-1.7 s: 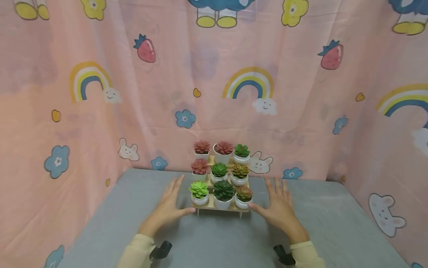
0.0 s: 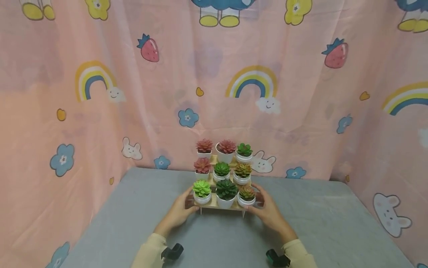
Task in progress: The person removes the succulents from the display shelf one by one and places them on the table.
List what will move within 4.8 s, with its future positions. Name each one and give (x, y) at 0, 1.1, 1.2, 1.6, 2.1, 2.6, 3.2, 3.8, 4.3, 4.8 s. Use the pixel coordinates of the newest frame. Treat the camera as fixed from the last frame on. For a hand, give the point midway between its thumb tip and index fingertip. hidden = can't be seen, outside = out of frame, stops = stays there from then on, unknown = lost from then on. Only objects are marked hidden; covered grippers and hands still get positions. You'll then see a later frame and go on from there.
small orange-green succulent in white pot: (247, 197) (258, 194) (263, 191) (271, 189) (272, 194) (270, 199) stops
right hand: (254, 191) (265, 191) (269, 189) (277, 188) (278, 194) (277, 199) (278, 195) (270, 183) (251, 189) (238, 192)

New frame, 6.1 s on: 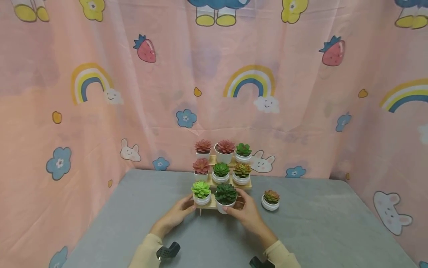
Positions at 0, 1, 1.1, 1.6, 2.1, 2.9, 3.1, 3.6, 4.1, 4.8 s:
dark green succulent in white pot: (225, 198) (248, 188) (251, 187) (268, 183) (287, 181) (297, 190) (296, 194) (297, 199) stops
right hand: (233, 196) (254, 186) (257, 185) (279, 182) (294, 180) (304, 189) (305, 191) (305, 196) (306, 192) (299, 181)

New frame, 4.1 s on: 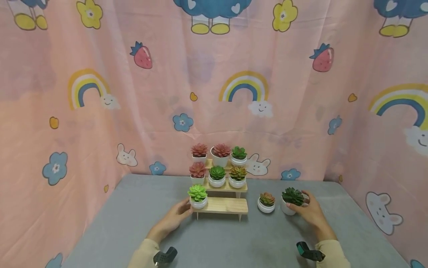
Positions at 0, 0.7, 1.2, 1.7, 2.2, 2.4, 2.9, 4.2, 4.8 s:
right hand: (300, 194) (293, 183) (276, 186) (259, 188) (240, 195) (232, 197) (218, 196) (205, 196) (207, 198)

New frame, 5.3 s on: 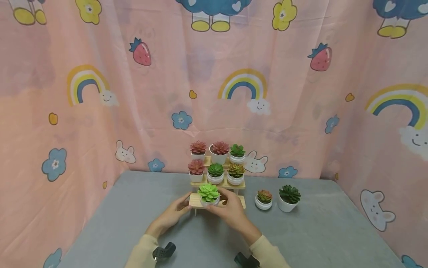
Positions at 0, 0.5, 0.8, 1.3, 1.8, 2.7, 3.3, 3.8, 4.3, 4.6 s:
lime green succulent in white pot: (209, 195) (226, 195) (239, 193) (265, 186) (289, 181) (313, 186) (313, 198) (309, 202) stops
right hand: (215, 195) (232, 195) (245, 192) (271, 184) (294, 180) (319, 186) (319, 197) (316, 202) (317, 201) (319, 196)

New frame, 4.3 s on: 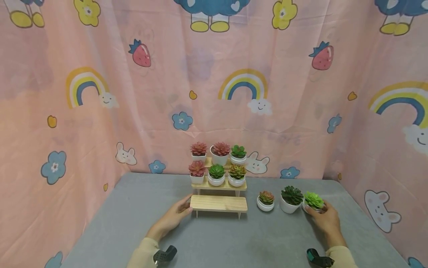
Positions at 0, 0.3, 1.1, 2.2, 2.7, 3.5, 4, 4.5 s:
yellow-brown succulent in white pot: (237, 175) (237, 175) (237, 175) (237, 175) (237, 175) (237, 175) (241, 176) (248, 179)
right hand: (320, 202) (322, 197) (303, 185) (257, 183) (247, 178) (244, 176) (247, 177) (254, 180)

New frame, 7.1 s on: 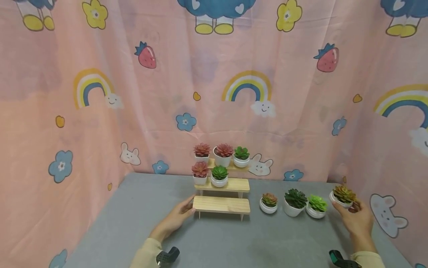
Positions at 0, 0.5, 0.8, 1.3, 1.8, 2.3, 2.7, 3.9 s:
yellow-brown succulent in white pot: (342, 197) (341, 203) (340, 206) (339, 208) stops
right hand: (349, 198) (347, 204) (346, 207) (347, 212) (347, 213) (348, 210) (350, 198) (308, 186)

